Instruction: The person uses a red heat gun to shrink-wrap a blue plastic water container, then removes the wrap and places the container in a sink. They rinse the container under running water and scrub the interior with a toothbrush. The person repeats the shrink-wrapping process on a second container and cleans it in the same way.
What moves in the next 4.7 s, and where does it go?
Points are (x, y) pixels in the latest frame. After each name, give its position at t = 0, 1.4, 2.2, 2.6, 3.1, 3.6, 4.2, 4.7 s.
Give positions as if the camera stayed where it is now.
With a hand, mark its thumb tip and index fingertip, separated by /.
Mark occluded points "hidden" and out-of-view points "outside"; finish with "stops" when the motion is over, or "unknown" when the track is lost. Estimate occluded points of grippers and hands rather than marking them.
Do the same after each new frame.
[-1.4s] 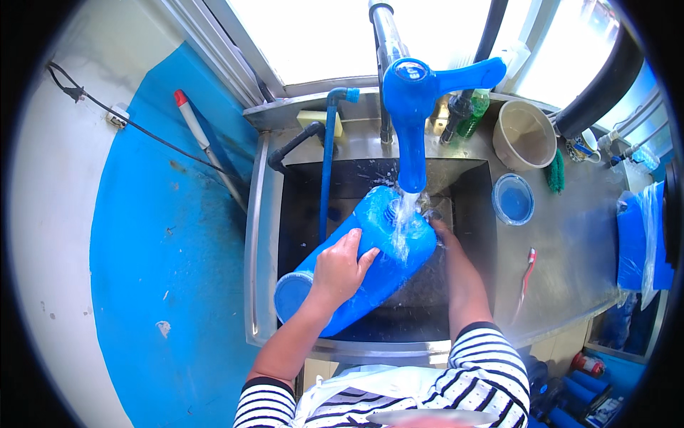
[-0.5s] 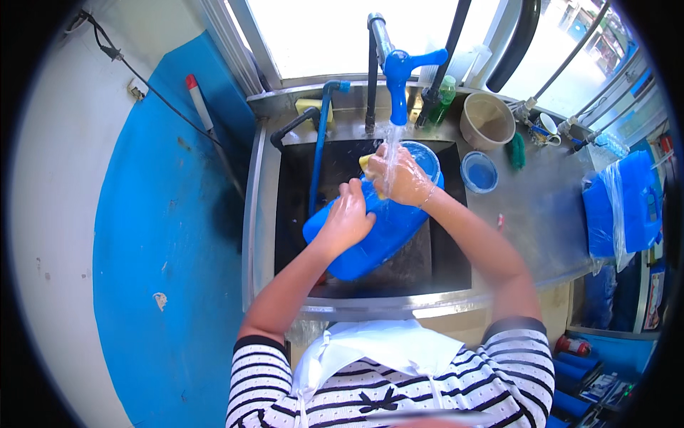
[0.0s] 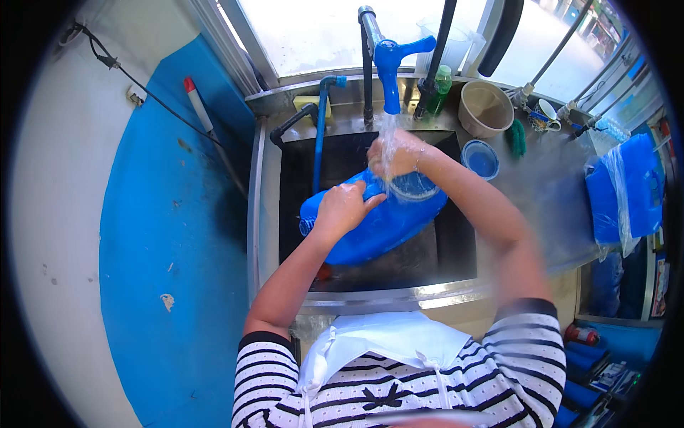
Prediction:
blue plastic water container: (374, 217) (356, 234) (352, 250) (353, 251) (366, 224) (366, 223) (359, 220) (362, 219)
round blue container lid: (414, 177) (345, 251) (351, 289) (361, 284) (389, 184) (396, 164) (389, 178) (390, 174)
yellow sponge: hidden (410, 206) hidden hidden hidden (388, 99) stops
left hand: (383, 200)/(358, 196) (323, 265)/(313, 254) (328, 287)/(311, 278) (333, 284)/(316, 278) (365, 223)/(347, 224) (374, 202)/(354, 200) (359, 208)/(345, 199) (365, 202)/(349, 197)
right hand: (378, 174)/(379, 167) (407, 196)/(403, 192) (407, 221)/(407, 223) (407, 206)/(407, 214) (373, 114)/(373, 93) (370, 188)/(364, 150) (385, 214)/(358, 176) (398, 203)/(359, 172)

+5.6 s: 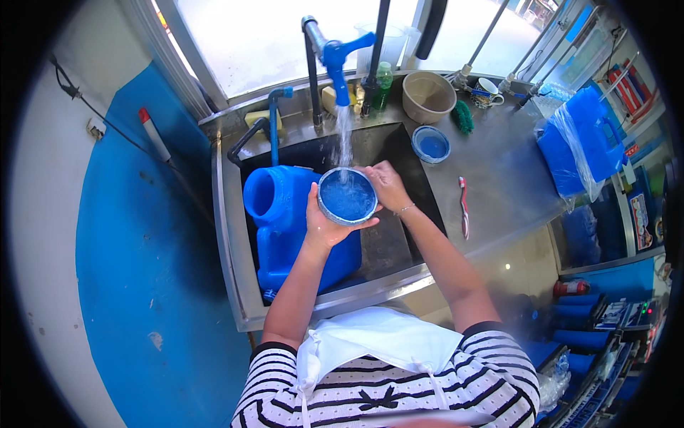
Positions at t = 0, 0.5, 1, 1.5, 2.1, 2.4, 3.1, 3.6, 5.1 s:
blue plastic water container: (299, 233) (299, 233) (299, 233) (299, 233) (299, 233) (299, 233) (299, 233) (299, 233) (333, 210)
round blue container lid: (347, 196) (420, 159) (412, 148) (370, 173) (362, 189) (347, 177) (373, 178) (385, 175) (496, 141)
round blue container lid: (431, 144) (484, 155) (516, 135) stops
red and white toothbrush: (465, 207) (465, 207) (445, 191) (370, 204) (359, 157) (361, 200) (382, 167) (435, 164) (461, 183)
left hand: (311, 182)/(355, 176) (309, 191)/(346, 173) (317, 182)/(341, 164) (318, 184)/(333, 173) (318, 177)/(346, 172) (308, 176)/(328, 168) (324, 178)/(341, 172) (321, 189)/(354, 173) (334, 200)/(316, 194)
right hand: (371, 171)/(366, 170) (482, 164)/(479, 158) (440, 205)/(444, 195) (379, 213)/(370, 207) (355, 167)/(350, 163) (377, 199)/(369, 197) (380, 177)/(381, 176) (437, 179)/(435, 173) (460, 200)/(465, 184)

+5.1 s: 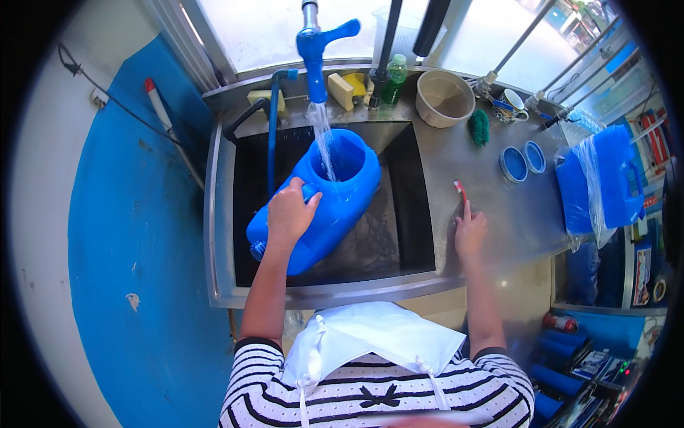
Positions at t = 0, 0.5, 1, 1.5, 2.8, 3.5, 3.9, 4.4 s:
blue plastic water container: (318, 203) (320, 203) (303, 208) (300, 212) (304, 210) (322, 216) (325, 202) (325, 209)
red and white toothbrush: (464, 198) (344, 185) (350, 194) (352, 174) (354, 174) (369, 169) (337, 154) (333, 157)
left hand: (318, 195)/(301, 185) (332, 190)/(317, 181) (298, 195)/(285, 188) (286, 202)/(276, 196) (301, 197)/(286, 193) (328, 221)/(315, 207) (333, 196)/(319, 187) (340, 198)/(323, 198)
right hand: (459, 215)/(468, 199) (373, 208)/(354, 189) (384, 206)/(361, 194) (368, 195)/(356, 180) (362, 188)/(355, 173) (400, 155)/(384, 161) (355, 150)/(353, 150) (364, 136)/(364, 134)

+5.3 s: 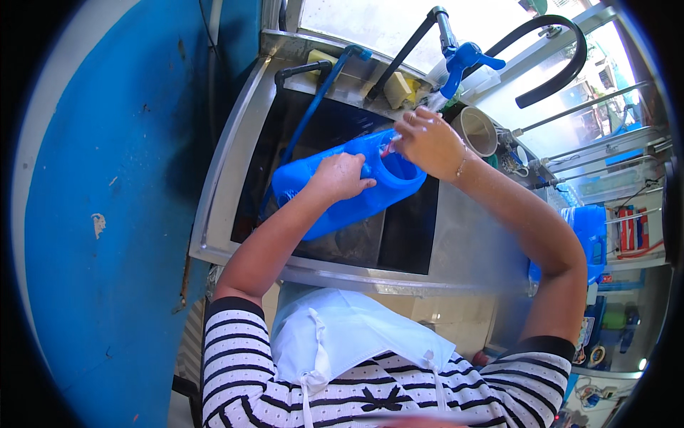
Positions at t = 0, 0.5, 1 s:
red and white toothbrush: (392, 144) (407, 162) (411, 157)
right hand: (404, 149)/(403, 146) (419, 159)/(423, 155) (437, 171)/(434, 168)

